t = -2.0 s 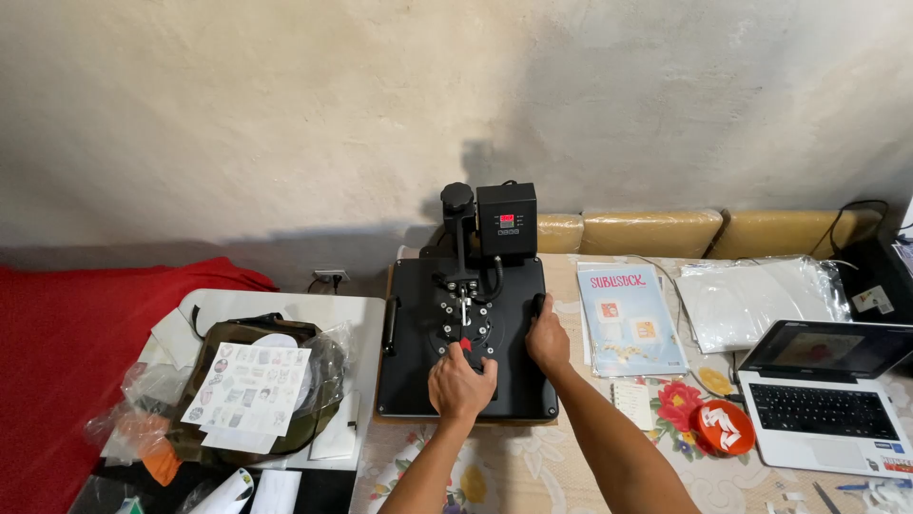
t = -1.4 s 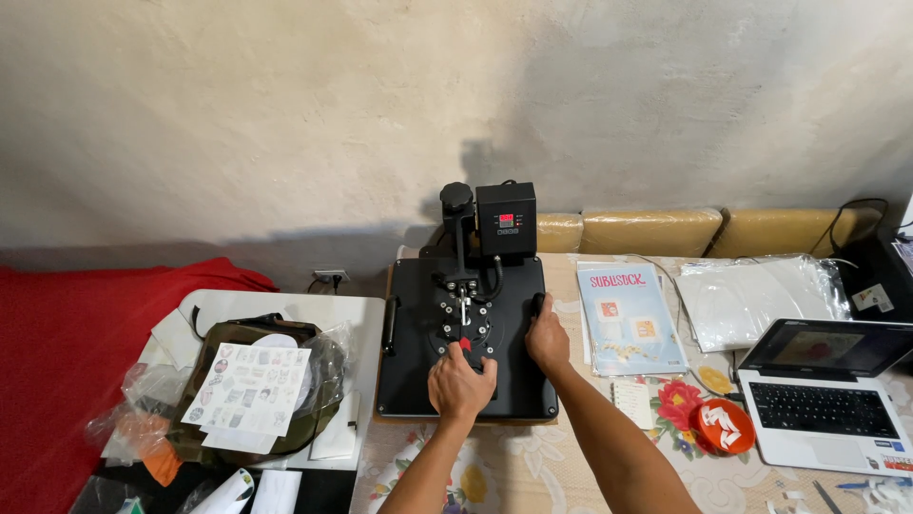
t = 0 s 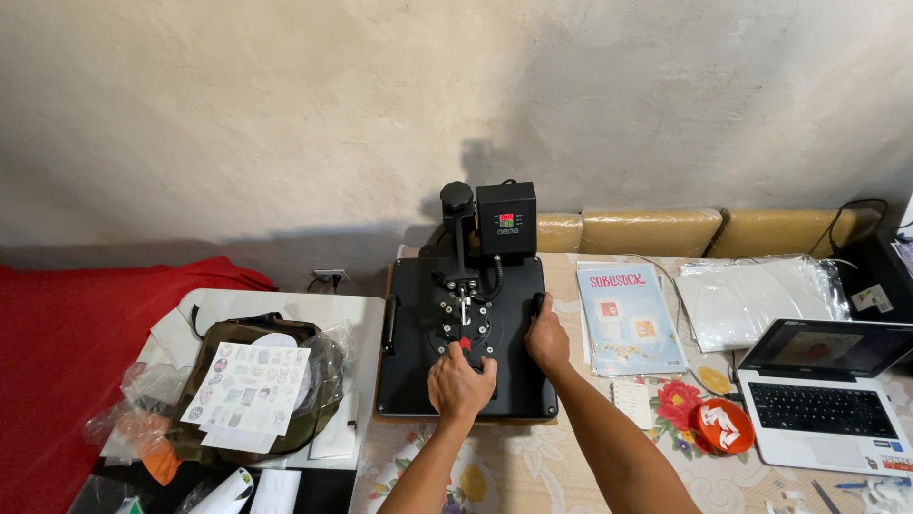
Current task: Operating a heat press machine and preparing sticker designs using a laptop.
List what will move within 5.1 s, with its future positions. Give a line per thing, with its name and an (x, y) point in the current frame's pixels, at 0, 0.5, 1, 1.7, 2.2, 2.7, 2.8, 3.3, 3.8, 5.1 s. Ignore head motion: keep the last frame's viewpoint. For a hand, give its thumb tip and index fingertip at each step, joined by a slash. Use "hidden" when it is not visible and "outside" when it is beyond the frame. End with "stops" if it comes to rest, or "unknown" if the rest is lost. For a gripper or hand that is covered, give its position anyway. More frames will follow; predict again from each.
black swing-away heat press: (466, 321) (466, 320) (467, 321) (466, 320) (473, 321) (477, 318) (479, 319) (473, 317) (469, 320) (516, 308)
brown Teflon sheet: (471, 421) (471, 421) (471, 421) (471, 421) (471, 421) (471, 421) (471, 421) (489, 417) (485, 431) outside
left hand: (483, 360)/(460, 352) (484, 360)/(460, 351) (488, 360)/(459, 354) (504, 349)/(482, 354) (490, 229)/(468, 229) (494, 198)/(466, 202) (499, 196)/(468, 205) (408, 255)/(390, 247) (402, 305)/(382, 301) (442, 346)/(438, 351)
right hand: (535, 317)/(550, 292) (535, 317)/(549, 292) (535, 317)/(550, 292) (539, 334)/(550, 296) (539, 332)/(550, 293) (528, 332)/(553, 303) (549, 341)/(568, 327) (562, 417)/(566, 410) (566, 426)/(569, 421) outside

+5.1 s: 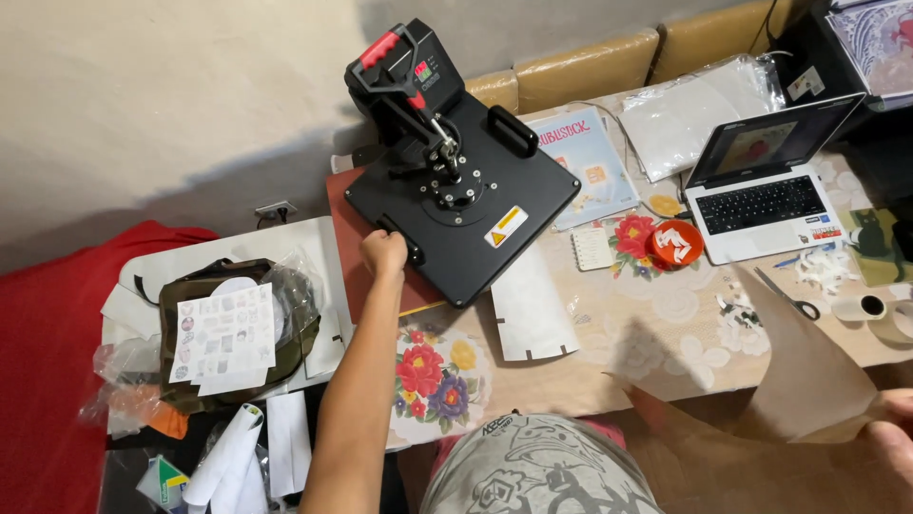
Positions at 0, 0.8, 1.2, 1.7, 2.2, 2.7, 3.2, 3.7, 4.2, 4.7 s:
black swing-away heat press: (456, 186) (478, 133) (479, 147) stops
brown Teflon sheet: (785, 407) (748, 394) (699, 343) (657, 341) (666, 358) (671, 363) (583, 319) (577, 322) (568, 341) (568, 341)
white transfer paper with tape tabs: (531, 307) (531, 307) (531, 307) (531, 307) (518, 297) (469, 325) (453, 355) (454, 352) (406, 401) (335, 446)
left hand: (391, 243)/(388, 249) (498, 189)/(497, 192) (482, 297)/(480, 297) (502, 360)/(494, 353) (497, 357)/(494, 357) (426, 395)/(430, 396) (386, 403)/(388, 403) (384, 391)/(385, 393) (424, 386)/(423, 386) (413, 397)/(417, 391)
right hand: (853, 399)/(863, 398) (840, 396)/(859, 388) (760, 305)/(771, 299) (621, 378)/(631, 371) (570, 369)/(574, 363) (528, 304)/(530, 296) (501, 268)/(506, 261) (520, 344)/(524, 336) (437, 400)/(425, 381) (416, 406)/(411, 396)

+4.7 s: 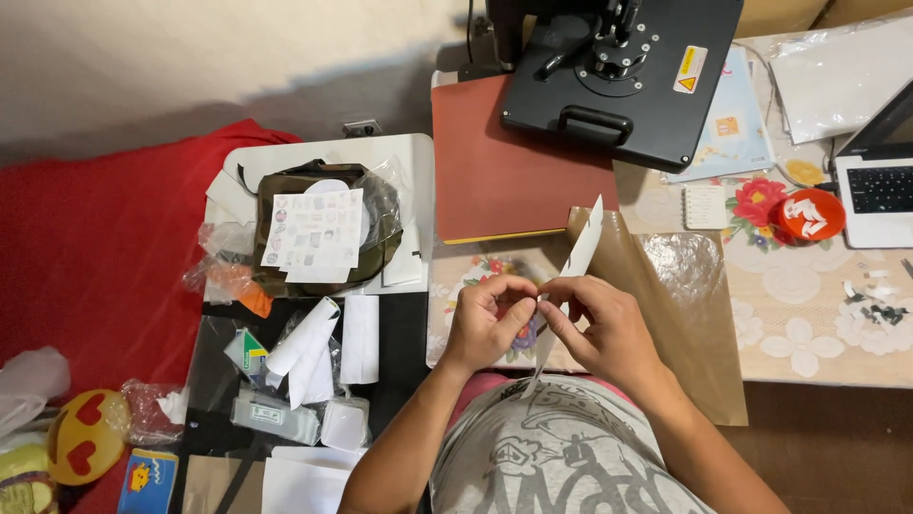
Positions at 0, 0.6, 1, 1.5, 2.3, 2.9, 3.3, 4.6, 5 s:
white transfer paper with tape tabs: (573, 264) (525, 308) (513, 306) (554, 323) (579, 320) stops
left hand: (533, 300)/(537, 296) (472, 305)/(472, 300) (472, 292)/(480, 275) (535, 285)/(541, 277) (579, 298)/(581, 289) (579, 296)/(580, 285) (579, 295)/(580, 285) (579, 287)/(583, 282) (579, 285)/(583, 284)
right hand: (543, 306)/(541, 294) (643, 302)/(648, 299) (586, 329)/(590, 322) (568, 290)/(574, 294) (584, 290)/(587, 311) (588, 285)/(588, 307) (588, 278)/(591, 308) (588, 303)/(585, 306) (586, 302)/(584, 305)

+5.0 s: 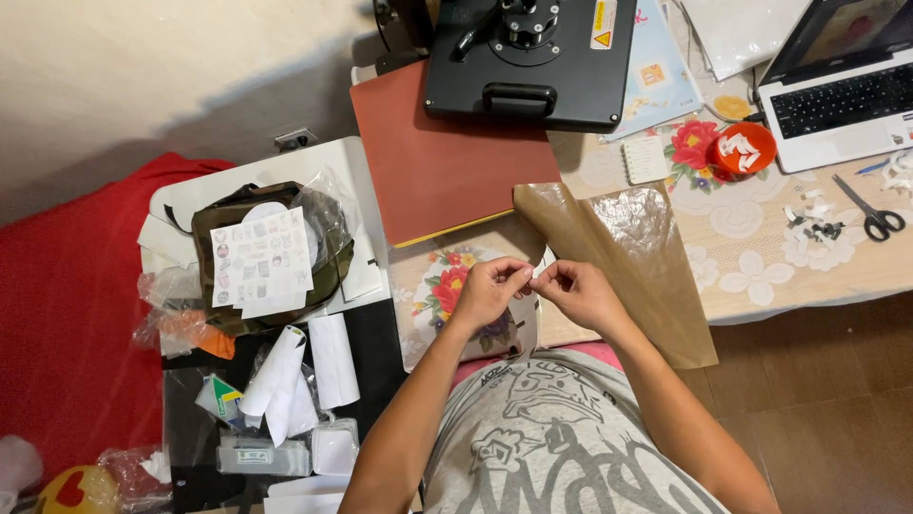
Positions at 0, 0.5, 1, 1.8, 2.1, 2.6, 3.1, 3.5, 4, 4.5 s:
white transfer paper with tape tabs: (528, 307) (528, 306) (528, 300) (533, 269) (551, 254) (575, 260) (580, 255) (573, 252) (579, 239) (569, 241)
colorful printed sticker sheet: hidden hidden (521, 283) (518, 274) (516, 278) (525, 280) (533, 282) (531, 268) stops
left hand: (531, 270)/(535, 268) (529, 268)/(533, 268) (517, 273)/(516, 276) (494, 275)/(487, 282) (493, 275)/(487, 283) (527, 293)/(515, 293) (523, 280)/(521, 283) (510, 267)/(505, 275) (521, 266)/(517, 273) (525, 267)/(524, 274)
right hand: (540, 287)/(539, 290) (539, 281)/(541, 289) (547, 279)/(548, 288) (547, 301)/(541, 309) (540, 300)/(534, 307) (541, 293)/(535, 299) (543, 288)/(536, 293) (553, 286)/(547, 294) (559, 283)/(555, 290) (542, 293)/(543, 267)

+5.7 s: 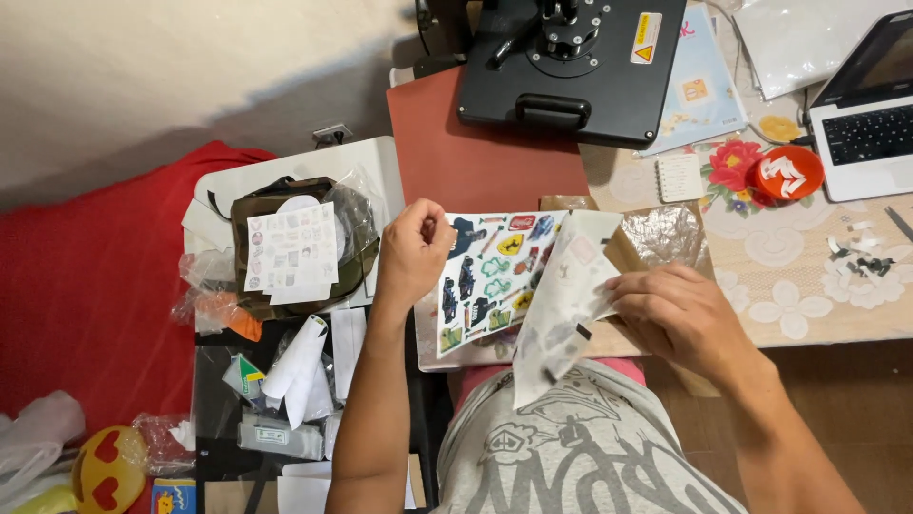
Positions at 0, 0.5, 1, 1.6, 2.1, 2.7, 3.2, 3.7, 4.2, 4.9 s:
white transfer paper with tape tabs: (565, 303) (692, 337) (745, 276) (755, 246) (771, 247) (782, 274) (776, 276) (752, 283) stops
colorful printed sticker sheet: (494, 277) (477, 250) (438, 237) (438, 256) (484, 278) (478, 297) (480, 295) (488, 300) (482, 322) (439, 287)
left hand: (442, 225)/(440, 237) (391, 213)/(394, 221) (341, 217)/(347, 225) (349, 242)/(355, 250) (422, 331)/(424, 332) (433, 338)/(436, 341) (444, 323)/(435, 321) (461, 343)/(458, 333) (445, 373)/(449, 340) (383, 288)/(401, 280)
right hand: (612, 315)/(618, 308) (840, 287)/(831, 278) (902, 276)/(889, 241) (866, 256)/(848, 255) (844, 299)/(844, 306) (790, 347)/(792, 351) (790, 350)/(797, 337) (560, 320)/(559, 305) (521, 325)/(530, 313) (509, 328)/(503, 284)

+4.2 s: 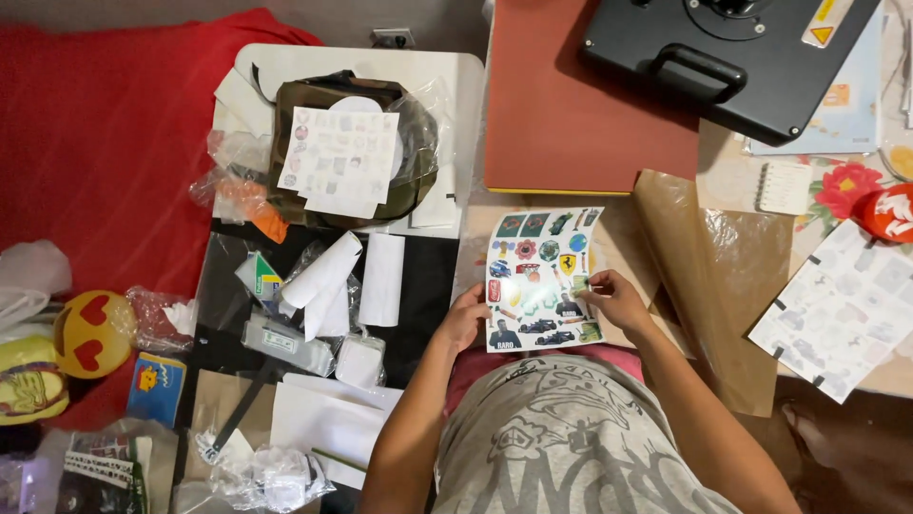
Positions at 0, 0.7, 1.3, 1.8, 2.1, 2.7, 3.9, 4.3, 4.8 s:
colorful printed sticker sheet: (542, 280) (545, 232) (558, 245) (575, 245) (576, 224) (588, 233) (554, 372) (556, 379) (534, 323)
left hand: (493, 322)/(505, 290) (480, 217)/(499, 214) (478, 206)/(507, 208) (496, 231)/(512, 216) (512, 234)/(519, 209) (525, 290)/(504, 228) (567, 345)/(574, 339) (565, 342)/(573, 342) (519, 293)/(524, 294)
right hand: (580, 293)/(590, 283) (615, 295)/(620, 247) (629, 282)/(635, 232) (703, 305)/(704, 265) (542, 405)/(566, 346) (600, 341)/(590, 338) (605, 360)/(587, 350) (603, 346)/(603, 345) (649, 338)/(650, 336)

